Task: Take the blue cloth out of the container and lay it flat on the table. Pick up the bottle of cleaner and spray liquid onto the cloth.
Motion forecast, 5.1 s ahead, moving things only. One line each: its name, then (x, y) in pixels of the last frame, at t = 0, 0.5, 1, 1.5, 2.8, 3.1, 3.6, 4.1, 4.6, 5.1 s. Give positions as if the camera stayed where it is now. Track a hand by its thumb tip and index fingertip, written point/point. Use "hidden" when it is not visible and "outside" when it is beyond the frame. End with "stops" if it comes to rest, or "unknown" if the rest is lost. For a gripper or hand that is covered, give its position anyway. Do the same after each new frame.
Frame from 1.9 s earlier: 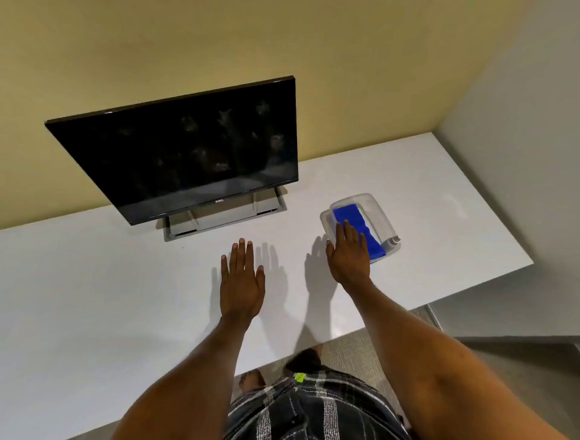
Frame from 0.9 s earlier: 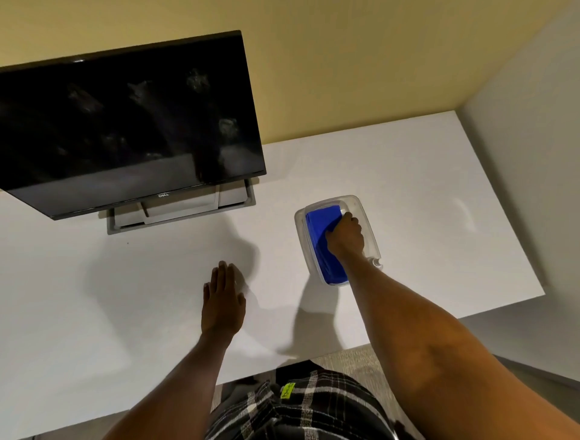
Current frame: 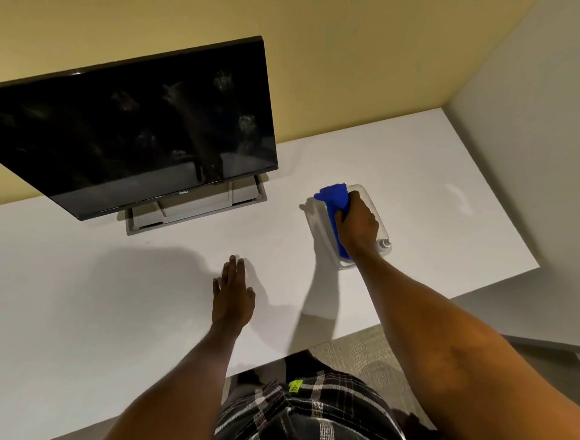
blue folded cloth: (336, 218) (272, 214) (229, 273) (234, 275) (243, 271) stops
small white spray bottle: (382, 245) (382, 245) (382, 245) (382, 245) (378, 245) (378, 246) (375, 241) (349, 205) (276, 233) (254, 263)
left hand: (246, 288)/(236, 259) (216, 287)/(203, 258) (182, 291)/(170, 265) (190, 295)/(179, 268) (209, 293)/(193, 270) (208, 292)/(193, 269) (209, 292)/(193, 269) (208, 294)/(192, 268) (203, 299)/(190, 270) (202, 299)/(190, 270)
right hand: (343, 209)/(344, 208) (277, 198)/(279, 189) (225, 260)/(235, 249) (236, 274)/(239, 248) (369, 247)/(389, 235) (379, 252)/(384, 237) (366, 247)/(372, 242) (334, 213)/(342, 209) (254, 246)/(266, 235) (234, 266)/(245, 240)

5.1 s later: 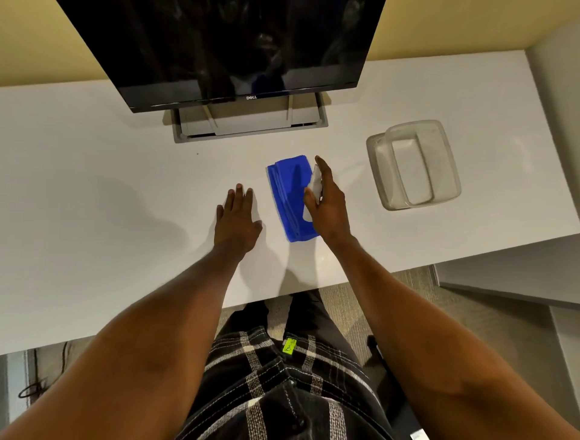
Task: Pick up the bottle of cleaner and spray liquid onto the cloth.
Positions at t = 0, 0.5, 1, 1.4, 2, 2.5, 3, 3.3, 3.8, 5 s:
small white spray bottle: (313, 191) (315, 186) hidden hidden hidden hidden (358, 187) (377, 184) (381, 187) (374, 196)
right hand: (306, 186)/(319, 161) (311, 185)/(318, 165) (298, 179)/(305, 172) (300, 174)/(301, 178) (312, 208)/(316, 189) (314, 205)/(320, 187) (347, 188)/(372, 162) (370, 187)/(383, 179) (374, 195)/(382, 188) (317, 189)/(325, 183)

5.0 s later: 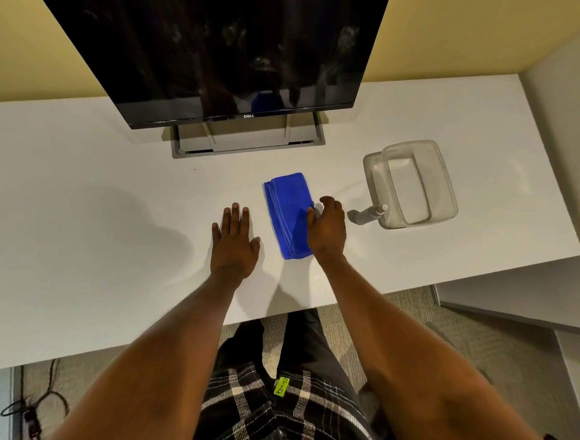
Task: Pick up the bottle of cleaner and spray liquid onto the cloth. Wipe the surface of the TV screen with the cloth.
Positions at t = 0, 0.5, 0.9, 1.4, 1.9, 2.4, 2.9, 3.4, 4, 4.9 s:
blue folded cloth: (291, 215) (291, 219) (290, 211) (296, 197) (348, 90) outside outside outside (329, 71) outside
left hand: (255, 235)/(241, 208) (254, 233)/(241, 208) (252, 231)/(241, 208) (243, 220)/(234, 194) (245, 84)/(236, 28) outside outside outside outside outside
right hand: (313, 207)/(321, 201) (293, 204)/(301, 207) (286, 196)/(296, 197) (300, 185)/(298, 182) (361, 68)/(368, 60) outside (380, 3)/outside (361, 4)/outside (348, 67)/(308, 63) outside

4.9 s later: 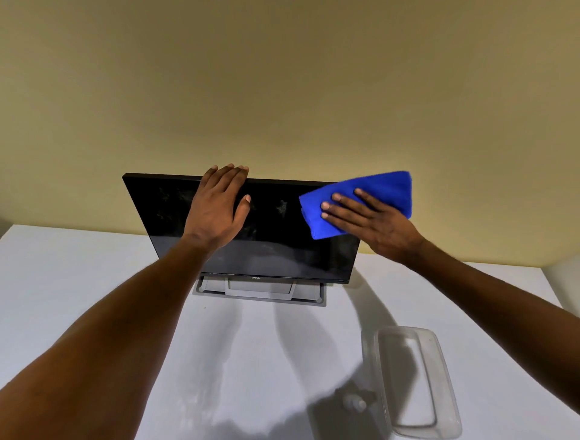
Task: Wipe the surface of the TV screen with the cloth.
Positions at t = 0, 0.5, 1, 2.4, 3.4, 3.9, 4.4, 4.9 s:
blue folded cloth: (356, 203) (305, 211) (294, 260) (300, 241) (304, 207) (247, 204) (235, 251) (302, 265)
left hand: (245, 194)/(242, 169) (242, 196)/(241, 169) (241, 198)/(242, 169) (241, 199)/(242, 168) (191, 190)/(191, 166) (157, 189)/(161, 167) stops
right hand: (363, 215)/(330, 203) (302, 230)/(278, 204) (301, 271)/(273, 267) (305, 256)/(275, 242) (294, 220)/(279, 188) (240, 216)/(213, 188) (234, 264)/(203, 252) (303, 273)/(276, 267)

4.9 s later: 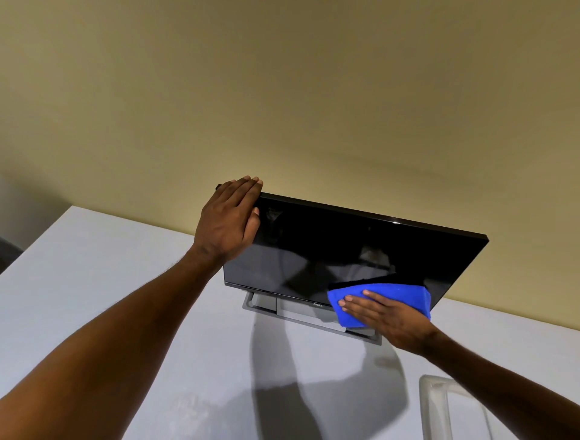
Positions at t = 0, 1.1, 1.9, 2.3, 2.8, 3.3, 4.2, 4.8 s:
blue folded cloth: (379, 304) (308, 291) (391, 315) (356, 252) (428, 256) (356, 245) (458, 259) (410, 309)
right hand: (380, 312)/(348, 300) (304, 308)/(280, 288) (383, 326)/(353, 309) (353, 266)/(324, 238) (422, 269)/(414, 233) (344, 261)/(324, 227) (450, 274)/(423, 243) (417, 319)/(378, 306)

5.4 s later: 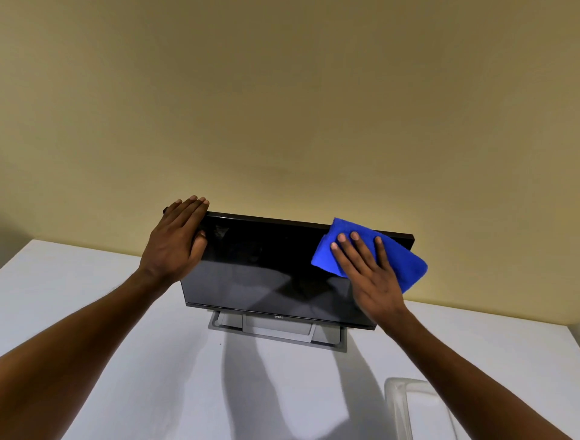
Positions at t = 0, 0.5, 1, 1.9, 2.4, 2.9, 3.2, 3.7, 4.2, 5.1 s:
blue folded cloth: (369, 256) (295, 244) (384, 257) (308, 242) (253, 234) (227, 257) (228, 277) (225, 239) (242, 302) (214, 297)
left hand: (198, 230)/(202, 203) (199, 230)/(203, 203) (198, 230)/(203, 203) (167, 224)/(178, 197) (153, 231)/(173, 196) (153, 238)/(170, 198) (155, 260)/(163, 221) (174, 370)/(174, 342) (179, 379)/(176, 353) (180, 382)/(176, 353)
right hand: (365, 268)/(340, 238) (293, 255)/(269, 221) (382, 266)/(379, 226) (303, 250)/(308, 210) (239, 241)/(233, 201) (218, 273)/(189, 250) (228, 285)/(193, 271) (221, 248)/(193, 223) (233, 314)/(205, 300) (205, 306)/(182, 292)

